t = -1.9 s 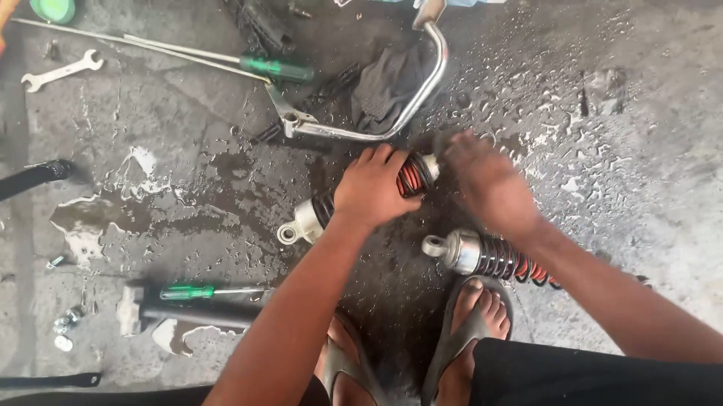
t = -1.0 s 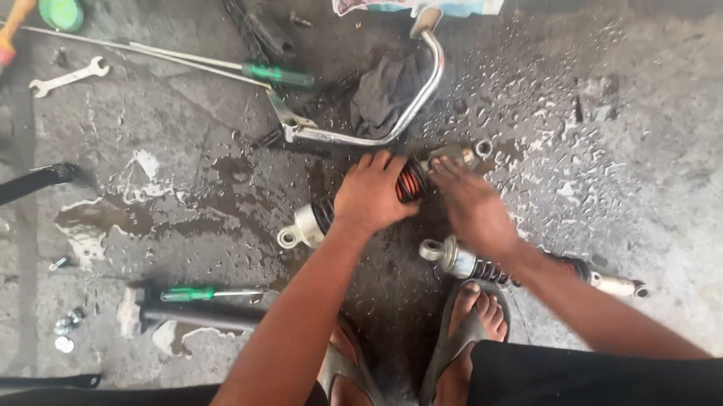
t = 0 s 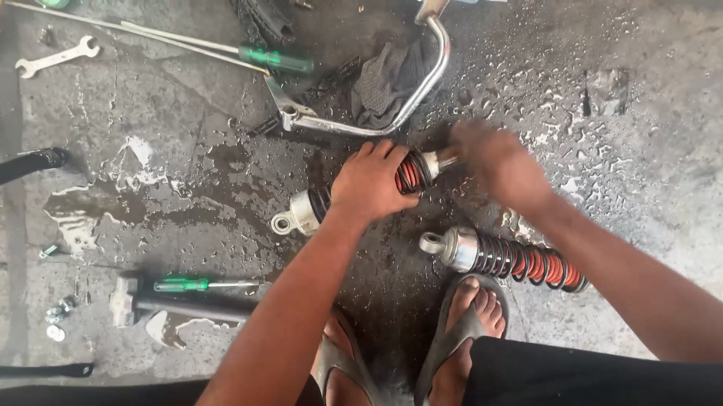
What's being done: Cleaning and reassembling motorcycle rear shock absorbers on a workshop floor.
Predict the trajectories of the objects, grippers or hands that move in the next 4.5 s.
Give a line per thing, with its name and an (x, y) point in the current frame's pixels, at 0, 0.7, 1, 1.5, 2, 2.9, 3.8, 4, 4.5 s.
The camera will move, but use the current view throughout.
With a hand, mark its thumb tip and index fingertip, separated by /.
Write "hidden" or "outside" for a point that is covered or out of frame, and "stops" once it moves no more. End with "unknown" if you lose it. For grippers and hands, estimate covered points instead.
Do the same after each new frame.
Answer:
shock absorber with red and black spring: (380, 183) (375, 180) (376, 183) (378, 183) (378, 181) (359, 180) (361, 179) (365, 184) (366, 191)
left hand: (411, 204)/(402, 148) (411, 199)/(396, 149) (409, 200)/(396, 149) (410, 202)/(396, 150) (409, 205)/(402, 154) (398, 191)/(379, 146) (400, 188)/(377, 144) (403, 187)/(377, 148) (407, 191)/(392, 140)
right hand: (469, 153)/(457, 135) (461, 166)/(448, 150) (455, 175)/(446, 150) (452, 172)/(437, 156) (468, 158)/(458, 142) (498, 176)/(484, 150) (438, 170)/(423, 154) (437, 146)/(429, 123) (458, 158)/(434, 138)

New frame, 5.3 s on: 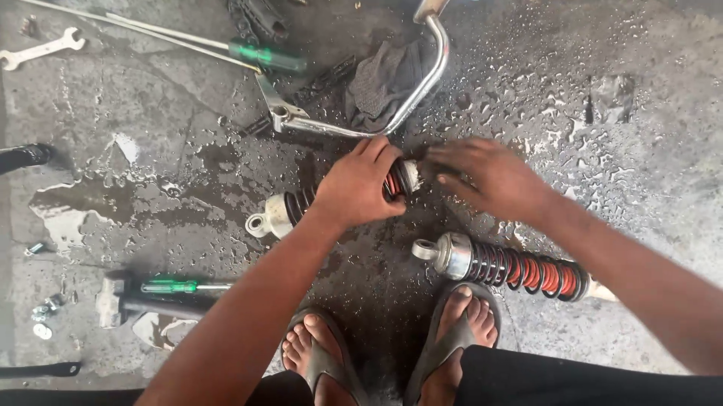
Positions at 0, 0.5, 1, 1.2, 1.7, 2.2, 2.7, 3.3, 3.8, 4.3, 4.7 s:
shock absorber with red and black spring: (359, 192) (370, 204) (408, 187) (408, 220) (447, 181) (438, 170) (420, 185) (456, 237) (442, 265) (426, 267) (427, 236)
left hand: (399, 206)/(395, 154) (407, 220)/(400, 167) (456, 226)/(452, 168) (452, 245)/(444, 210) (486, 186)/(468, 181) (475, 202)/(492, 159) (484, 218)/(466, 192) (506, 252)/(489, 230) (509, 270)/(489, 260) (478, 277)/(464, 259) (454, 282)/(467, 234)
right hand: (443, 181)/(432, 155) (447, 194)/(433, 163) (488, 181)/(474, 160) (491, 209)/(484, 200) (500, 180)/(475, 148) (498, 188)/(502, 164) (500, 188)/(502, 153) (520, 208)/(505, 177) (519, 241)/(497, 200) (502, 240)/(487, 207) (492, 285)/(482, 259)

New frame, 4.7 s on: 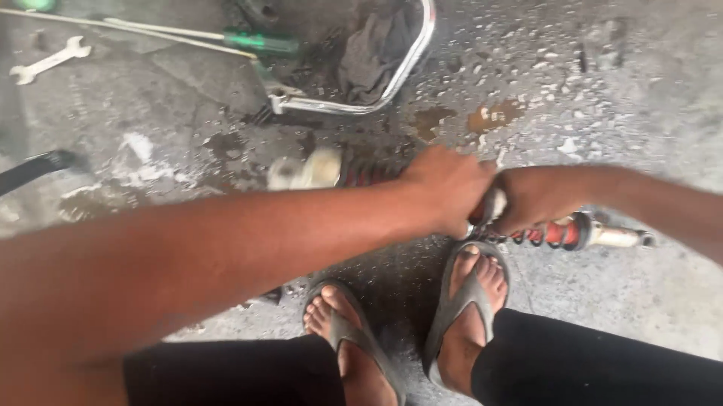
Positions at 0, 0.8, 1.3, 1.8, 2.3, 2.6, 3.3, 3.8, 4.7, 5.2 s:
shock absorber with red and black spring: (429, 194) (435, 237) (457, 230) (428, 171) (391, 148) (383, 150) (382, 146) (378, 150) (371, 173) (371, 173)
small dark piece of sandpaper: hidden hidden hidden (624, 156) (562, 156) (552, 153) (551, 151) (524, 146) (586, 138) hidden
left hand: (456, 234)/(467, 188) (486, 244)/(462, 236) (521, 225)/(496, 233) (448, 210)/(456, 132) (417, 176)/(421, 124) (413, 175)/(416, 125) (415, 171)/(416, 121) (410, 171)/(410, 120) (262, 161)/(257, 120) (224, 286)/(190, 270)
right hand: (495, 236)/(485, 213) (507, 187)/(474, 160) (526, 181)/(495, 137) (585, 146)/(552, 135) (573, 127)/(547, 101) (560, 116)/(535, 113) (559, 131)/(553, 118) (522, 152)/(526, 106) (579, 154)/(592, 137) (440, 86)/(424, 54)

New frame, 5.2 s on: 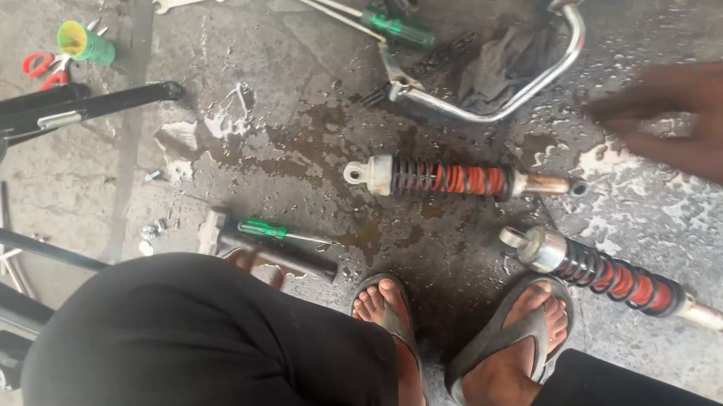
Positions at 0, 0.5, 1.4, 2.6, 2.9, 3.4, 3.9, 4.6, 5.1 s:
shock absorber with red and black spring: (463, 180) (463, 180) (463, 180) (463, 210) (458, 207) (463, 172) (467, 183) (466, 181) (463, 176)
small dark piece of sandpaper: hidden hidden hidden (557, 226) (570, 227) (557, 184) (579, 188) (572, 185) (562, 193)
left hand: (277, 266)/(243, 240) (322, 297)/(255, 275) (320, 299)/(251, 277) (449, 240)/(455, 191) (447, 241)/(451, 189) (473, 204)/(479, 150) (478, 213)/(473, 162) (475, 213)/(472, 159) (474, 208)/(471, 154)
right hand: (586, 131)/(575, 95) (244, 173)/(234, 153) (236, 178)/(219, 147) (557, 234)/(556, 216) (556, 233)/(552, 214) (558, 210)/(558, 187) (564, 208)/(549, 182) (569, 208)/(568, 179) (557, 214)/(545, 186)

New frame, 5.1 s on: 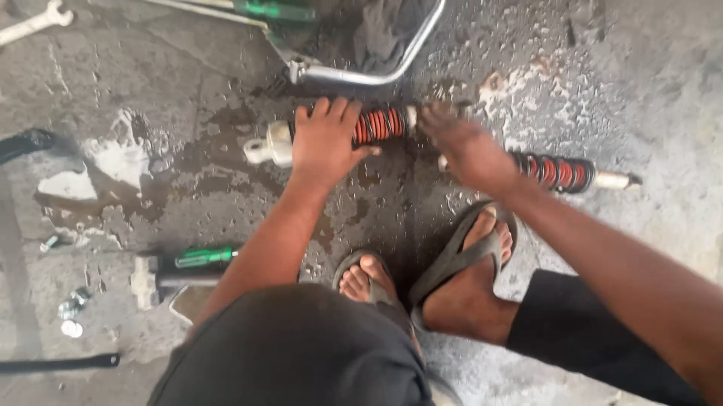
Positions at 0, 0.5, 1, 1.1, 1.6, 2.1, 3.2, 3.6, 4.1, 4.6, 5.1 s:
shock absorber with red and black spring: (357, 129) (358, 130) (358, 131) (357, 133) (354, 133) (348, 132) (350, 134) (348, 128) (345, 129) (352, 135) (344, 136)
small dark piece of sandpaper: (441, 116) (434, 107) (459, 101) (461, 100) (504, 112) (531, 90) (436, 104) (423, 108) (421, 122) (438, 117) (436, 120)
left hand: (374, 155)/(355, 103) (376, 155)/(355, 104) (375, 156)/(355, 104) (375, 156)/(356, 104) (374, 156)/(360, 103) (372, 154)/(358, 99) (367, 153)/(349, 101) (365, 151)/(343, 100) (363, 149)/(345, 101) (392, 159)/(381, 103) (391, 157)/(376, 107)
right hand: (443, 136)/(426, 114) (439, 115)/(428, 98) (451, 117)/(445, 89) (456, 114)/(452, 78) (490, 123)/(500, 97) (506, 92)/(512, 81) (436, 115)/(426, 93) (435, 127)/(419, 115) (436, 125)/(417, 111) (438, 125)/(427, 112) (421, 123)/(420, 116)

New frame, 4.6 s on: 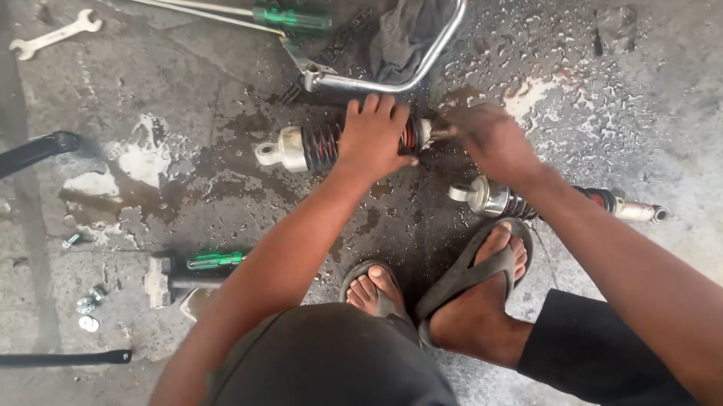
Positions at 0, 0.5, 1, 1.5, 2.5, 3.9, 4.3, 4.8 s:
small dark piece of sandpaper: (461, 124) (458, 127) (452, 124) (481, 114) (449, 128) (446, 135) (454, 132) (472, 125)
right hand: (461, 133)/(450, 118) (443, 129)/(442, 122) (447, 135)/(437, 120) (479, 108)/(469, 93) (455, 141)/(446, 128) (449, 141)/(436, 126) (461, 131)/(447, 115) (471, 135)/(456, 124)

